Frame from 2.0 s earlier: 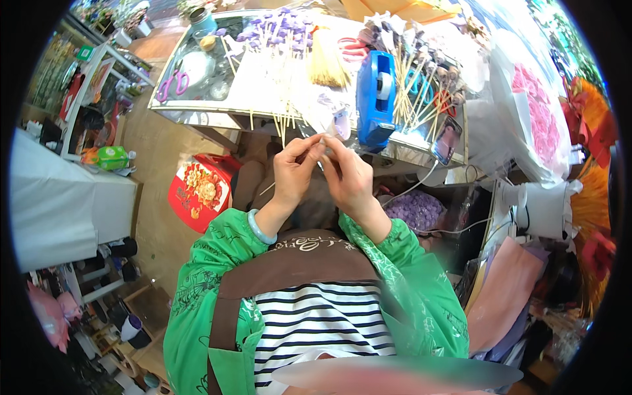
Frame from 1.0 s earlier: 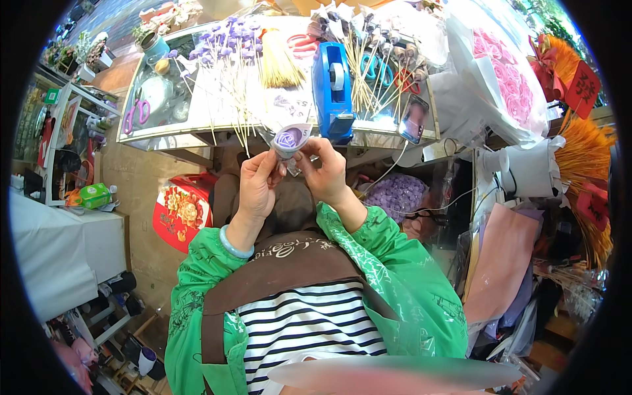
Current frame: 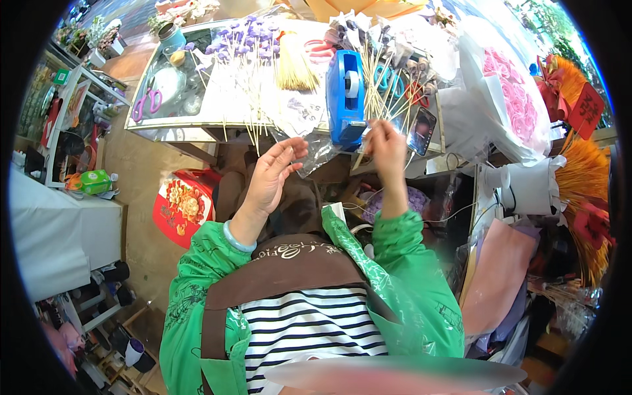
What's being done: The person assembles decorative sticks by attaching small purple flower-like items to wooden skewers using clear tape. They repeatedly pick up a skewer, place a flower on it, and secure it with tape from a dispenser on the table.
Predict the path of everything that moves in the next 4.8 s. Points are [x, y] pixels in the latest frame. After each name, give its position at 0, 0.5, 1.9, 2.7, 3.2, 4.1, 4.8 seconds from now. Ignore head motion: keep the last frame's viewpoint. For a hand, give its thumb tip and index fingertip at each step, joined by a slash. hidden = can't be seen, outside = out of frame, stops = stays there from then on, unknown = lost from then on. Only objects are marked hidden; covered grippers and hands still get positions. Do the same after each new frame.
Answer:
purple flower stick wrapped in a banknote: [400, 102] [417, 74] hidden hidden hidden hidden hidden
left hand: [288, 148]/[300, 138] [285, 153]/[295, 147] [264, 148]/[272, 145] [263, 89]/[253, 69] [247, 80]/[244, 73] [248, 66]/[250, 61] [219, 70]/[230, 67]
right hand: [371, 126]/[365, 129] [404, 91]/[407, 89] [283, 106]/[285, 110] [278, 96]/[283, 99] [274, 95]/[279, 97] [266, 99]/[270, 101] [259, 132]/[263, 133]

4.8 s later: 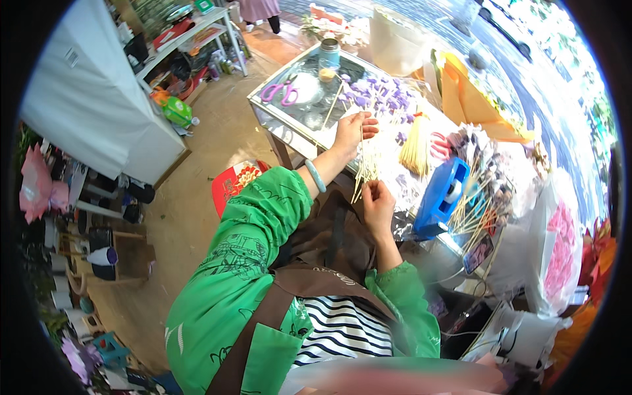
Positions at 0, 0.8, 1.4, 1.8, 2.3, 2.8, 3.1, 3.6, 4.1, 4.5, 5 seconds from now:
purple flower on a wooden skewer: [381, 117] [362, 152] [384, 191] [392, 198] [394, 196] [401, 216] [390, 191] [382, 207] [391, 209] [400, 209] [404, 209]
purple five-yuan banknote: hidden hidden [399, 199] [392, 213] [408, 213] [394, 194] [380, 201] [383, 204] [395, 207] [400, 208] [395, 206]
left hand: [361, 113]/[370, 116] [357, 160]/[363, 165] [374, 194]/[382, 208] [378, 200]/[380, 208] [384, 205]/[389, 214] [387, 221]/[389, 224] [379, 200]/[379, 199] [376, 216]/[378, 216] [373, 213]/[387, 198] [381, 217]/[397, 202] [383, 211]/[389, 214]
right hand: [366, 185]/[368, 188] [396, 210]/[395, 210] [396, 223]/[397, 210] [386, 237]/[384, 230] [413, 220]/[416, 219] [410, 218]/[408, 220] [402, 226]/[401, 219] [386, 226]/[386, 220] [403, 207]/[412, 196] [417, 198]/[415, 192] [412, 209]/[406, 203]

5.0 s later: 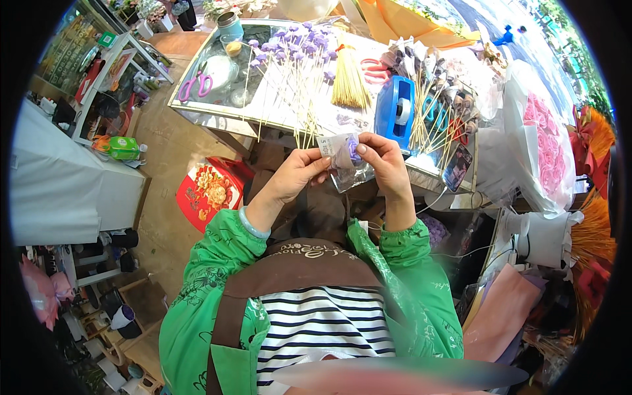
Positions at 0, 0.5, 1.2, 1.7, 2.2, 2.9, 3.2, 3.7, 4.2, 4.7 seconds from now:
purple flower on a wooden skewer: [351, 149] [355, 154] [354, 157] [343, 137] [346, 135] [355, 141] [357, 140] [351, 149] [350, 157] [346, 152]
purple five-yuan banknote: [340, 149] [343, 151] [346, 155] [338, 136] [343, 134] [352, 139] [353, 138] [350, 147] stops
left hand: [329, 160]/[337, 161] [328, 158]/[327, 153] [328, 164]/[330, 158] [320, 151]/[320, 148] [326, 150]/[327, 147] [331, 161]/[331, 156] [335, 164]/[334, 158] [331, 167]/[329, 161] stops
right hand: [357, 147]/[350, 143] [357, 144]/[353, 145] [359, 149]/[356, 150] [361, 147]/[357, 143] [334, 160]/[337, 159] [338, 163]/[339, 163] [339, 161]/[340, 163] [337, 168]/[339, 163] [337, 175]/[340, 169] [335, 175]/[339, 174]

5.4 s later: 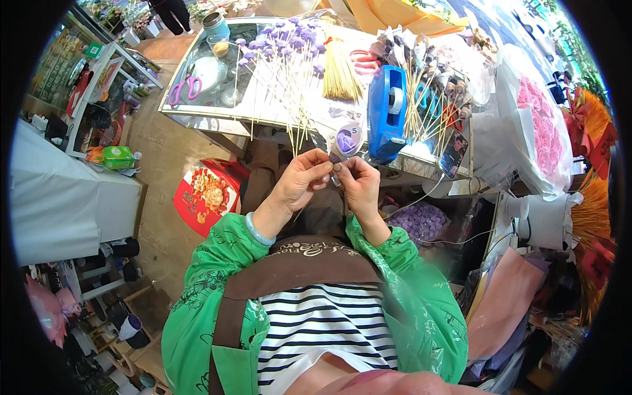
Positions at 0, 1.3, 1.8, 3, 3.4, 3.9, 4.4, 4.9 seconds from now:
purple flower on a wooden skewer: [345, 143] [333, 118] [339, 118] [359, 134] [373, 177] [362, 151] [352, 130] [351, 138]
purple five-yuan banknote: [347, 141] [330, 117] [336, 118] [357, 134] [370, 175] [359, 150] [350, 129] [350, 138]
strip of clear tape: hidden [398, 151] [359, 170] [340, 157] hidden hidden hidden hidden
left hand: [326, 165]/[327, 160] [314, 149]/[314, 142] [316, 149]/[320, 141] [337, 165]/[339, 153] [334, 181]/[339, 175] [317, 165]/[321, 160] [319, 144]/[322, 140] [316, 154]/[319, 150]
right hand: [335, 165]/[338, 172] [400, 153]/[402, 147] [364, 174]/[362, 171] [342, 158]/[342, 151] [352, 183]/[344, 160] [338, 158]/[336, 153] [323, 157]/[325, 155] [328, 185]/[324, 178]

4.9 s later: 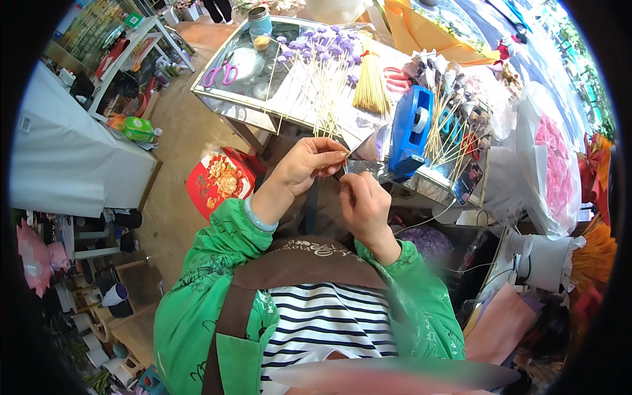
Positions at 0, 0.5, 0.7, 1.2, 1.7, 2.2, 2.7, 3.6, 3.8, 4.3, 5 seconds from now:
purple flower on a wooden skewer: [375, 146] [371, 144] [370, 144] [375, 165] [385, 151] [392, 149] [387, 134] [388, 128] [385, 128] [380, 133] [355, 136]
purple five-yuan banknote: [374, 146] [372, 144] [371, 143] [375, 164] [385, 150] [392, 149] [388, 133] [388, 129] [385, 127] [380, 132] [358, 136]
left hand: [340, 156]/[343, 153] [332, 181]/[333, 177] [340, 153]/[342, 147] [348, 164]/[353, 164] [350, 167]/[353, 163] [354, 167]/[355, 162] [349, 158]/[354, 157] [348, 161]/[352, 162] [347, 159]/[350, 158] [344, 156]/[350, 151] [328, 150]/[337, 149]
right hand: [346, 187]/[344, 180] [354, 190]/[353, 185] [353, 170]/[355, 165] [354, 176]/[352, 163] [360, 166]/[358, 157] [362, 165]/[360, 156] [355, 166]/[349, 155] [358, 159]/[357, 152] [358, 155]/[359, 150] [351, 156]/[355, 154] [382, 144]/[382, 133]

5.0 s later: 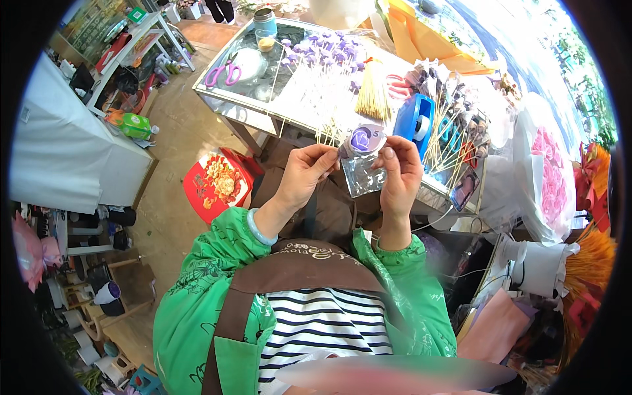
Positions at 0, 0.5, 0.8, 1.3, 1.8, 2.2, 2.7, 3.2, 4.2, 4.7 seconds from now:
purple flower on a wooden skewer: [359, 141] [364, 158] [361, 163] [362, 172] [366, 175] [362, 167] [378, 158] [338, 101] [473, 146] hidden
purple five-yuan banknote: [362, 141] [361, 158] [359, 163] [358, 173] [362, 176] [359, 169] [382, 157] [339, 100] [473, 146] hidden
left hand: [333, 154]/[341, 154] [348, 175]/[351, 162] [343, 174]/[349, 170] [343, 169]/[349, 173] [345, 176]/[347, 173] [339, 172]/[346, 166] [359, 174]/[358, 162] [349, 144]/[342, 134] [314, 145]/[316, 136] [269, 59]/[268, 51]
right hand: [386, 151]/[386, 140] [372, 147]/[362, 147] [367, 150]/[360, 154] [366, 162]/[359, 160] [368, 168]/[359, 166] [377, 162]/[365, 157] [333, 209]/[332, 188] [341, 216]/[342, 209] [458, 156]/[464, 152] [421, 152]/[422, 148]

